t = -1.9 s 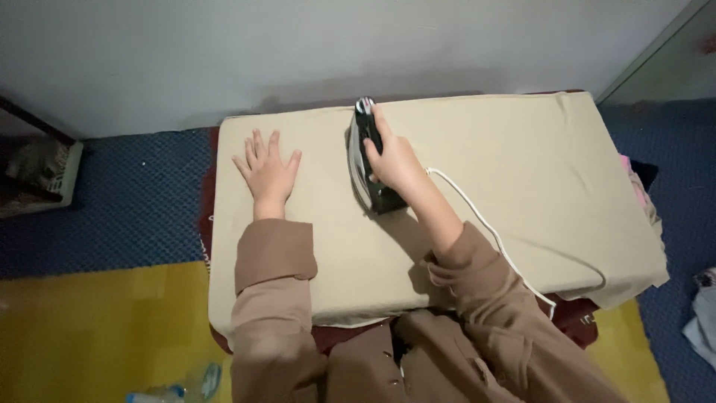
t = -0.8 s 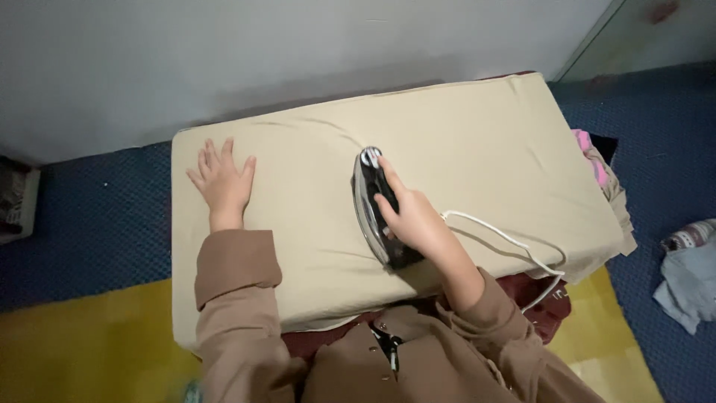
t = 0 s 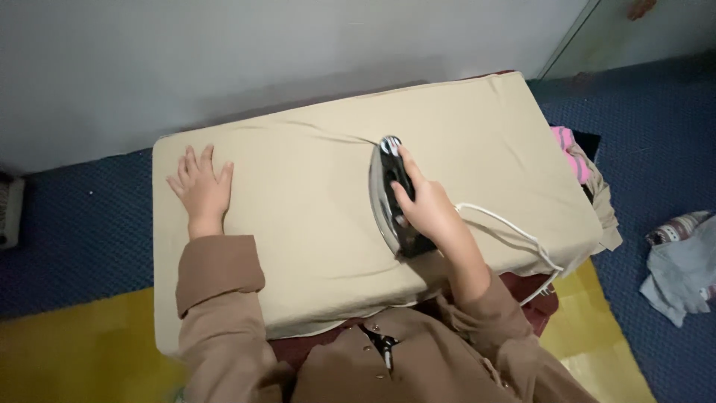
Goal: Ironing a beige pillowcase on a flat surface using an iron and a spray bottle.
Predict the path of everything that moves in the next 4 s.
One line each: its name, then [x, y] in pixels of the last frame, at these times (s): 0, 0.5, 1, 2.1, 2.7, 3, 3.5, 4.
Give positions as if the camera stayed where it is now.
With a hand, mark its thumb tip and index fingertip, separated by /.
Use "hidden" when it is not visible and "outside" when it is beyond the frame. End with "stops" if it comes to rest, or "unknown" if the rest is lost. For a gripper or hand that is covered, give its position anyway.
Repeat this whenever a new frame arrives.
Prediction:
black and silver iron: [397, 199] [434, 207] [485, 205] [557, 189] [534, 180] [424, 206] [293, 212] [261, 159]
left hand: [231, 166]/[209, 147] [229, 166]/[209, 147] [226, 165]/[205, 146] [490, 51]/[487, 50] [325, 96]/[312, 95] [219, 118]/[211, 119] [201, 118]/[199, 122] [198, 114]/[196, 121]
right hand: [395, 190]/[402, 146] [432, 191]/[441, 149] [491, 185]/[508, 147] [566, 182]/[596, 145] [538, 186]/[571, 137] [442, 213]/[443, 164] [302, 211]/[295, 170] [257, 152]/[263, 111]

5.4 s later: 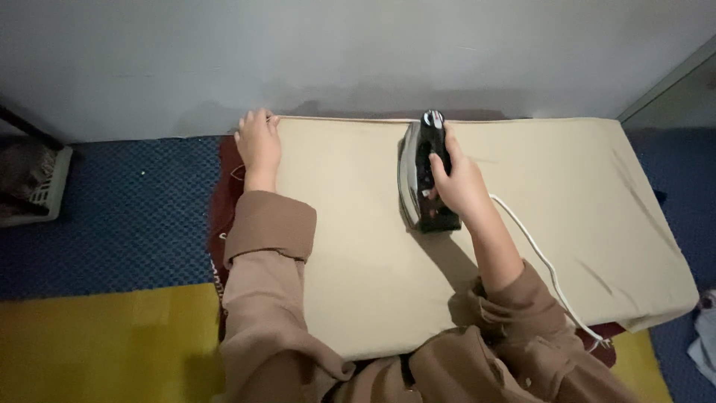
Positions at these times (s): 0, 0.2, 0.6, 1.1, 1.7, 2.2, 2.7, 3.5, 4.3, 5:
black and silver iron: [427, 175] [436, 166] [461, 168] [486, 174] [510, 223] [427, 315] [447, 347] [509, 324] [558, 314] [604, 296]
left hand: [276, 116]/[271, 120] [274, 118]/[269, 122] [272, 119]/[267, 121] [272, 121]/[267, 124] [301, 196]/[286, 172] [312, 348]/[299, 322] [308, 372]/[298, 342] [398, 323]/[381, 294] [451, 311]/[424, 278] [454, 315]/[427, 280]
right hand: [432, 155]/[446, 118] [439, 151]/[454, 114] [469, 152]/[483, 118] [494, 163]/[514, 132] [515, 207]/[533, 172] [428, 321]/[424, 263] [445, 357]/[429, 302] [508, 328]/[508, 276] [560, 314]/[568, 267] [613, 297]/[619, 249]

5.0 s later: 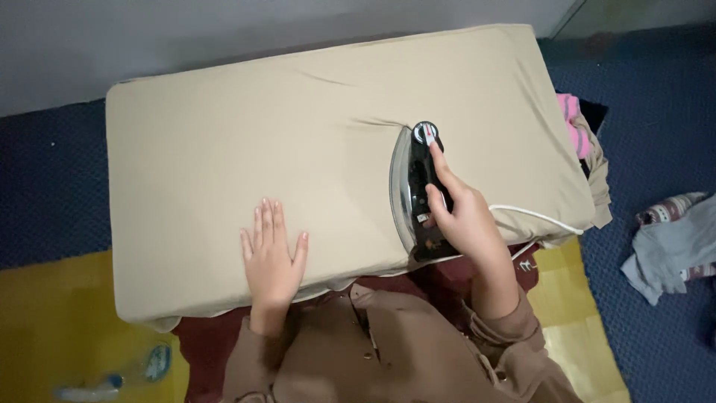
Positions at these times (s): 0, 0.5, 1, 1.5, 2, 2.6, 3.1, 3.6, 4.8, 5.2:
black and silver iron: [422, 195] [482, 189] [531, 191] [593, 201] [424, 194] [176, 238] [161, 245] [204, 237] [315, 204] [360, 193]
left hand: [304, 234]/[274, 202] [302, 235]/[272, 202] [300, 236]/[271, 204] [274, 237]/[251, 206] [121, 241]/[124, 240] [133, 235]/[147, 236] [140, 233]/[140, 234] [141, 238]/[140, 237] [245, 220]/[218, 195] [251, 224]/[222, 199]
right hand: [430, 194]/[435, 144] [491, 181]/[507, 135] [549, 180]/[571, 139] [619, 188]/[651, 158] [440, 204]/[458, 149] [169, 246]/[145, 192] [161, 255]/[136, 198] [198, 247]/[178, 192] [311, 210]/[305, 156] [360, 197]/[360, 144]

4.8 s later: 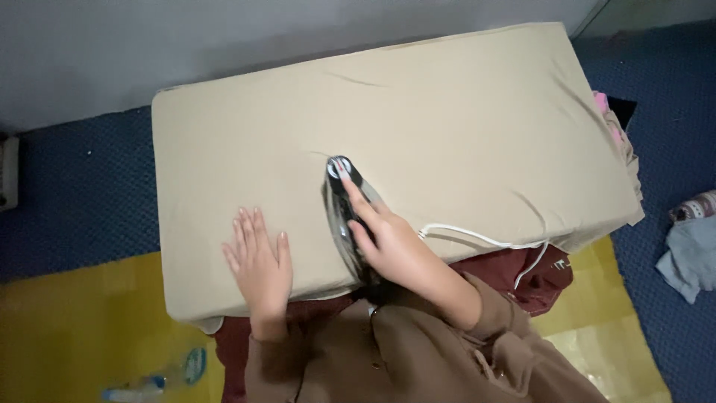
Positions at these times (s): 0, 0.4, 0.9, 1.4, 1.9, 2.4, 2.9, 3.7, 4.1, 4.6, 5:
black and silver iron: [356, 219] [400, 208] [452, 208] [512, 201] [570, 201] [602, 212] [354, 195] [316, 170] [320, 133] [346, 122] [377, 109]
left hand: [280, 232]/[254, 207] [285, 236]/[257, 211] [283, 237]/[256, 213] [281, 238]/[253, 214] [277, 240]/[249, 216] [265, 212]/[249, 198] [254, 118]/[245, 95] [265, 117]/[245, 91] [267, 121]/[244, 92] [263, 123]/[242, 94] [261, 124]/[240, 95]
right hand: [351, 225]/[346, 172] [399, 211]/[400, 160] [456, 206]/[464, 157] [518, 193]/[533, 145] [586, 195]/[608, 154] [615, 193]/[656, 157] [367, 188]/[363, 142] [317, 157]/[318, 114] [319, 117]/[322, 76] [345, 102]/[352, 62] [380, 87]/[391, 49]

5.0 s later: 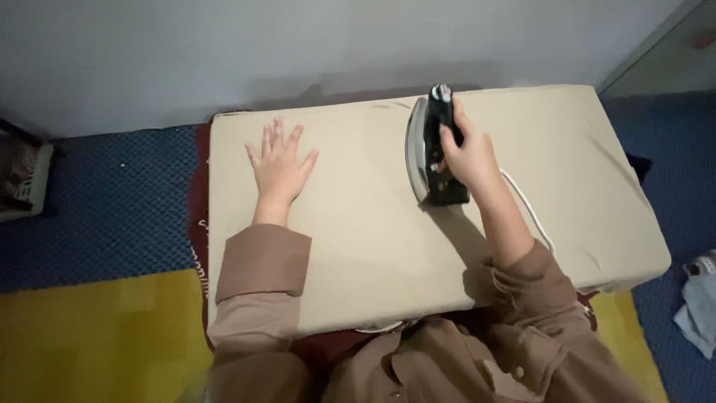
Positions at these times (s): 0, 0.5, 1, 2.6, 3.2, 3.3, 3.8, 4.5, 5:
black and silver iron: [436, 148] [485, 141] [510, 170] [612, 251] [474, 286] [470, 284] [392, 263] [406, 231] [409, 190]
left hand: [316, 154]/[299, 126] [316, 157]/[299, 129] [334, 165]/[326, 149] outside/[265, 389] [485, 280]/[470, 266] [479, 276]/[465, 258] [401, 243]/[387, 230] [408, 208]/[394, 201] [418, 172]/[406, 170]
right hand: [442, 129]/[454, 95] [494, 127]/[511, 97] [523, 150]/[542, 119] [623, 237]/[644, 205] [497, 307]/[496, 252] [501, 313]/[496, 255] [498, 189]/[492, 159] [482, 150]/[480, 123] [484, 146]/[488, 117]

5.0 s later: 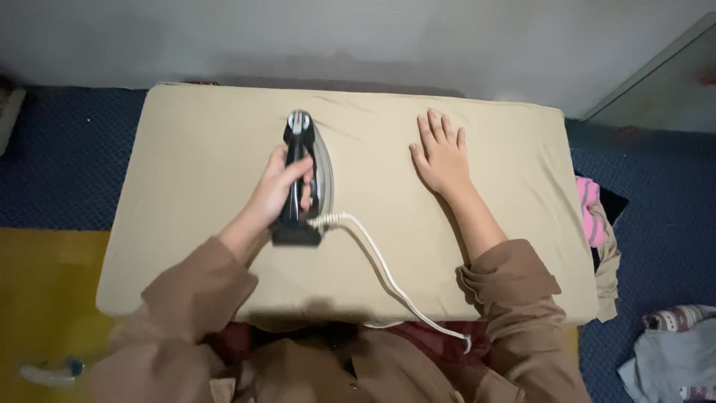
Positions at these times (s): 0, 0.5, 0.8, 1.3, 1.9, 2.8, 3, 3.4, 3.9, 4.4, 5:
black and silver iron: [302, 179] [315, 164] [326, 165] [342, 149] [371, 174] [404, 180] [409, 175] [416, 179] [422, 151] [359, 243] [346, 254]
left hand: [310, 162]/[304, 158] [324, 148]/[316, 145] [334, 144]/[327, 139] [353, 132]/[346, 127] [383, 149]/[376, 140] [422, 159]/[416, 149] [431, 158]/[425, 149] [440, 161]/[435, 150] [442, 136]/[435, 130] [377, 226]/[372, 211] [359, 235]/[354, 220]
right hand: [413, 146]/[423, 116] [415, 145]/[423, 116] [415, 143]/[425, 114] [430, 137]/[431, 112] [438, 133]/[444, 106] [538, 128]/[554, 113] [548, 124]/[558, 123] [540, 117]/[542, 121] [546, 113]/[548, 118] [432, 138]/[426, 127] [429, 123]/[429, 98]

